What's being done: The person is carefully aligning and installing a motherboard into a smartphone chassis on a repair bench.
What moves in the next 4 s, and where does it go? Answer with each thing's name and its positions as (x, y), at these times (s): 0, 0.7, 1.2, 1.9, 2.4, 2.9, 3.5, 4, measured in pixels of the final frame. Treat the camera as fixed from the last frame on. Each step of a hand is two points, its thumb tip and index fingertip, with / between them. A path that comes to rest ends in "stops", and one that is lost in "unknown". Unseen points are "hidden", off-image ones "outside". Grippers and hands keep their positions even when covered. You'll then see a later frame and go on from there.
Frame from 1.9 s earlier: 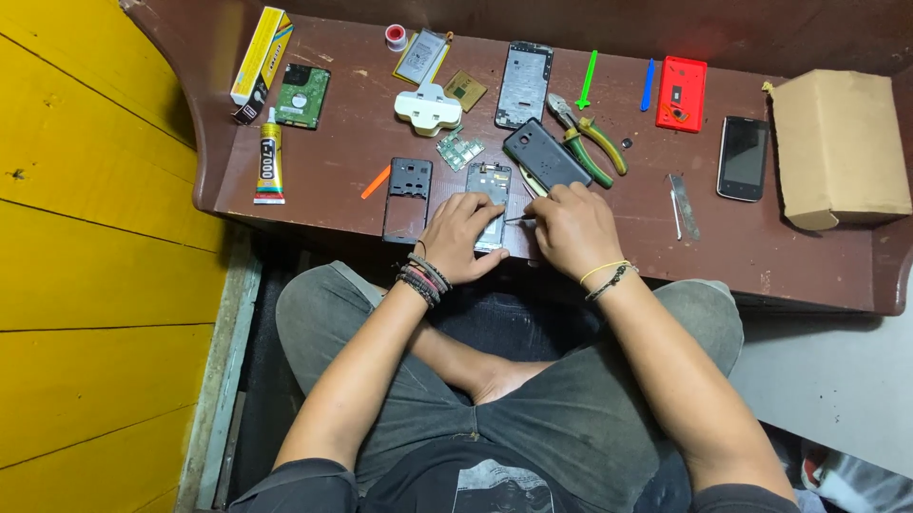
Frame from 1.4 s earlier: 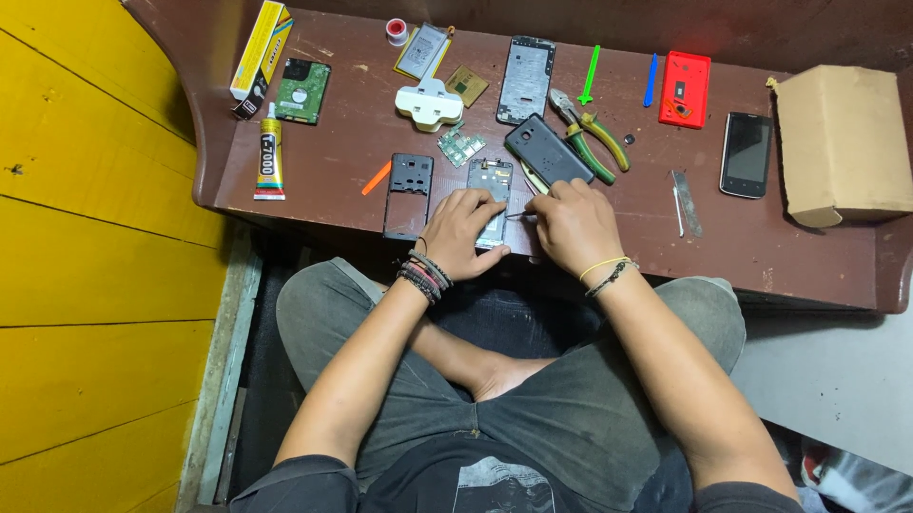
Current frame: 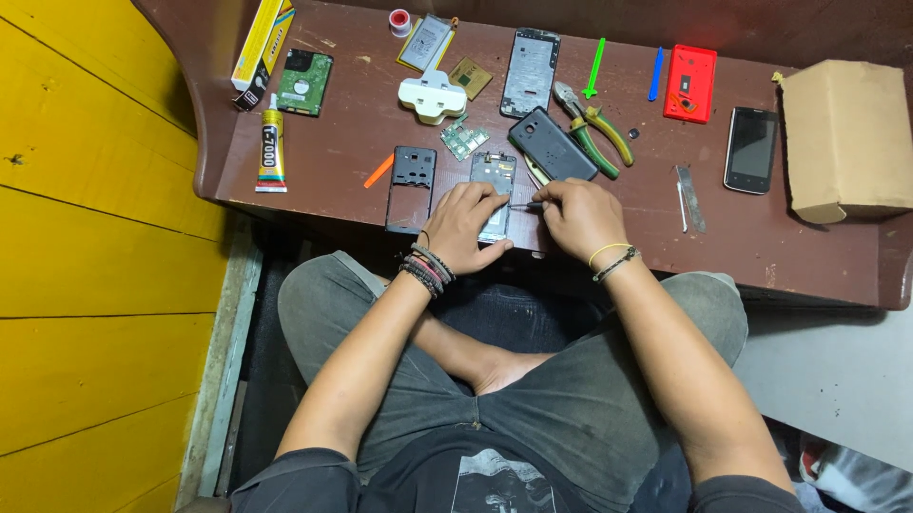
right hand: (549, 206)/(541, 204) (550, 209)/(543, 207) (552, 202)/(545, 199) (549, 198)/(544, 197) (546, 197)/(543, 195) (526, 187)/(529, 192) (536, 196)/(539, 197) (521, 195)/(522, 198)

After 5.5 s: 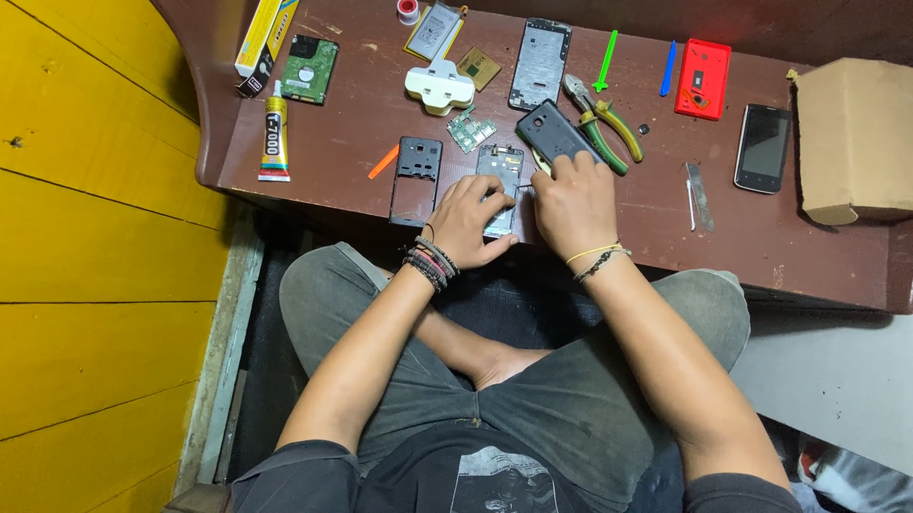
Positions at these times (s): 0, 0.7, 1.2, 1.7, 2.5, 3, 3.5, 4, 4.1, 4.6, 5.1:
small green motherboard: (471, 128) (471, 128) (471, 128) (471, 128) (473, 142) (463, 143) (479, 146) (521, 198) (520, 203) (529, 195) (524, 194)
black tweezers: (529, 187) (532, 187) (563, 209) (552, 249) (552, 265) (557, 208) stops
left hand: (511, 237)/(510, 204) (512, 237)/(510, 204) (513, 240)/(511, 203) (470, 182)/(461, 161) (467, 166)/(454, 150) (462, 166)/(449, 137) (473, 159)/(446, 139) (507, 204)/(499, 189) (509, 207)/(501, 197) stops
right hand: (542, 181)/(543, 183) (543, 185)/(543, 184) (570, 204)/(565, 192) (547, 232)/(556, 227) (545, 234)/(557, 224) (562, 216)/(572, 205) (556, 205)/(554, 194) (569, 189)/(547, 198) (553, 204)/(549, 201) (560, 208)/(569, 190) (557, 211)/(551, 196)

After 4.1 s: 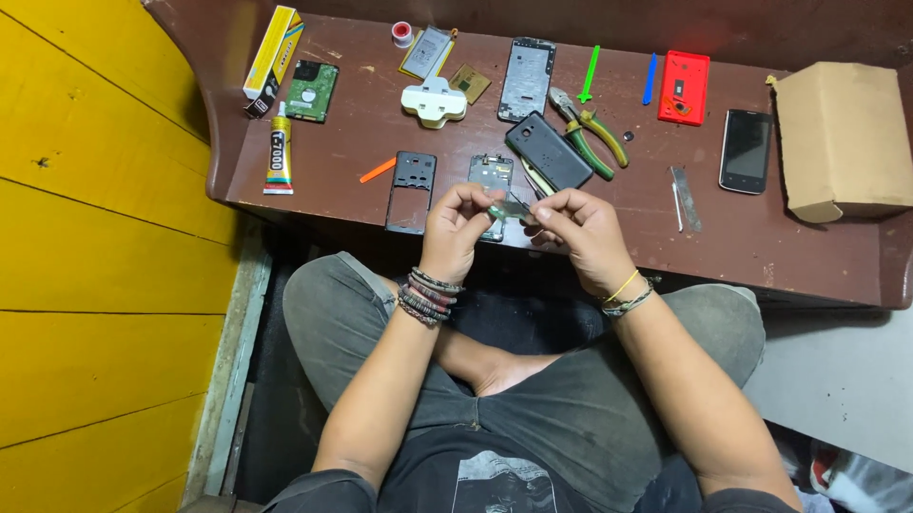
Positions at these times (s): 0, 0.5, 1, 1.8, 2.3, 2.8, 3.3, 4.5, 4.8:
small green motherboard: (511, 209) (520, 202) (514, 201) (517, 220) (516, 222) (516, 235) (520, 232) (503, 223) (503, 223)
left hand: (498, 213)/(490, 204) (497, 217)/(496, 204) (495, 216)/(491, 205) (481, 230)/(485, 220) (483, 234)/(486, 227) (500, 250)/(492, 238) (482, 243)/(492, 234) (480, 231)/(483, 220) (479, 232)/(482, 222)
right hand: (540, 209)/(536, 207) (547, 213)/(556, 196) (544, 216)/(538, 201) (550, 215)/(540, 210) (547, 214)/(537, 211) (540, 229)/(537, 235) (545, 223)/(542, 232) (538, 223)/(533, 199) (535, 228)/(524, 205)

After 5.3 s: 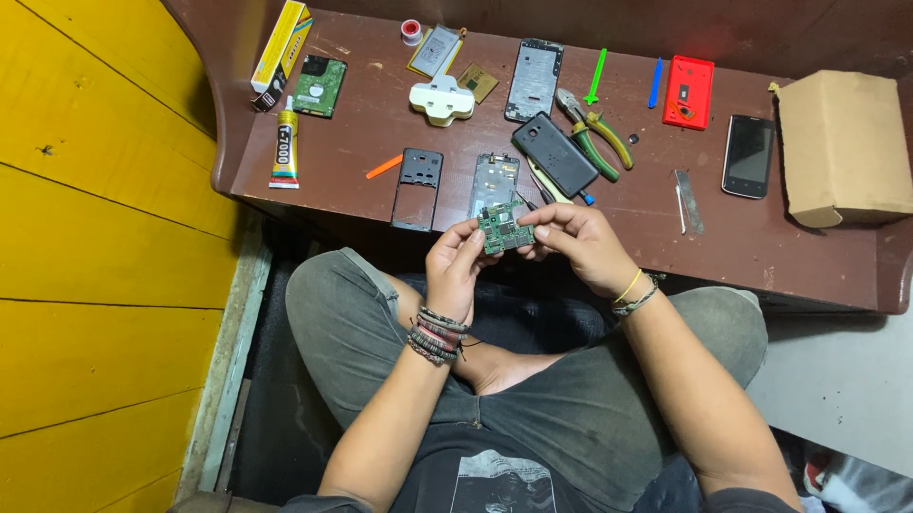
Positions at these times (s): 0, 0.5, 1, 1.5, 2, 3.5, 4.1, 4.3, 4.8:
small green motherboard: (504, 228) (505, 227) (507, 219) (511, 191) (485, 173) (499, 168) (525, 166) (542, 169) (529, 201)
open grey smartphone chassis: (494, 192) (494, 192) (494, 192) (494, 192) (494, 192) (478, 201) (473, 188) (480, 191) (473, 199)
left hand: (478, 233)/(482, 222) (478, 233)/(483, 222) (484, 234)/(482, 223) (467, 218)/(462, 212) (453, 173)/(475, 173) (507, 245)/(476, 191) (471, 227)/(466, 181) (465, 227)/(469, 181) (466, 226)/(478, 182)
right hand: (540, 229)/(526, 219) (539, 230)/(525, 218) (526, 236)/(517, 219) (538, 186)/(533, 188) (499, 162)/(493, 158) (518, 168)/(513, 149) (541, 174)/(545, 155) (560, 177)/(561, 169) (544, 221)/(542, 199)

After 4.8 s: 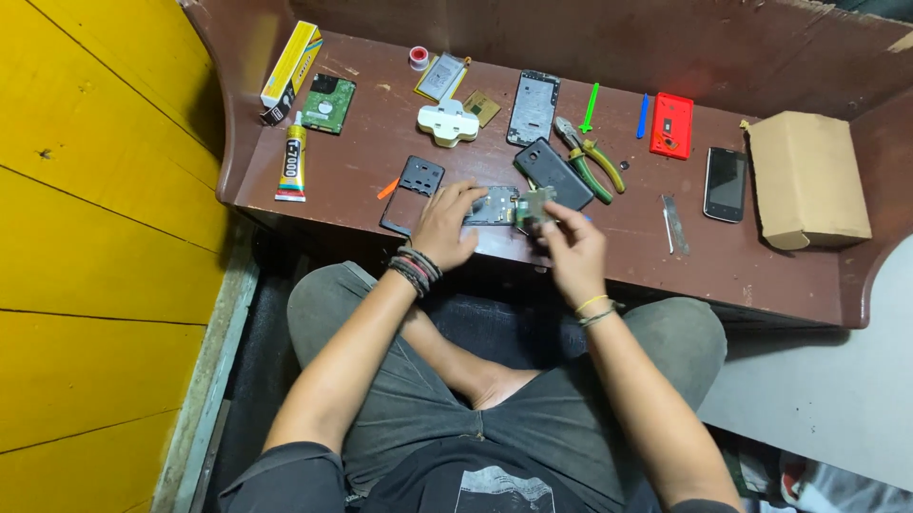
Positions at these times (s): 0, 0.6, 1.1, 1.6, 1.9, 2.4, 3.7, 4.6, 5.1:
small green motherboard: (535, 208) (477, 198) (471, 197) (464, 194) stops
left hand: (473, 232)/(486, 189) (475, 211)/(486, 168) (473, 208)/(476, 169) (467, 204)/(469, 163) (466, 206)/(466, 163) stops
right hand: (549, 227)/(548, 207) (495, 210)/(476, 198) (496, 214)/(495, 208) (489, 216)/(483, 203) stops

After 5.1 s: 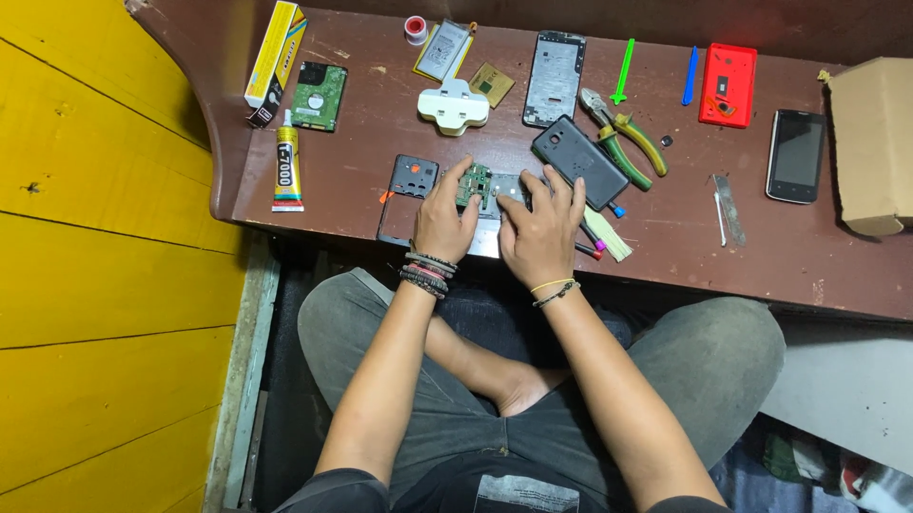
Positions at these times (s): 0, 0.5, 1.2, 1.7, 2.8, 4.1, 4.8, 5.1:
small green motherboard: (475, 187) (480, 188) (488, 191) (488, 190) (483, 204) (485, 202) (483, 187) (469, 177)
left hand: (474, 199)/(469, 158) (480, 197)/(474, 159) (486, 205)/(475, 154) (485, 206)/(479, 161) (470, 204)/(478, 165) (464, 205)/(471, 190) (484, 208)/(481, 195) (469, 194)/(448, 168)
right hand: (507, 214)/(501, 201) (505, 210)/(507, 190) (502, 209)/(513, 180) (499, 209)/(513, 181) (499, 217)/(503, 214) (483, 224)/(504, 208) (503, 211)/(498, 191) (505, 208)/(506, 188)

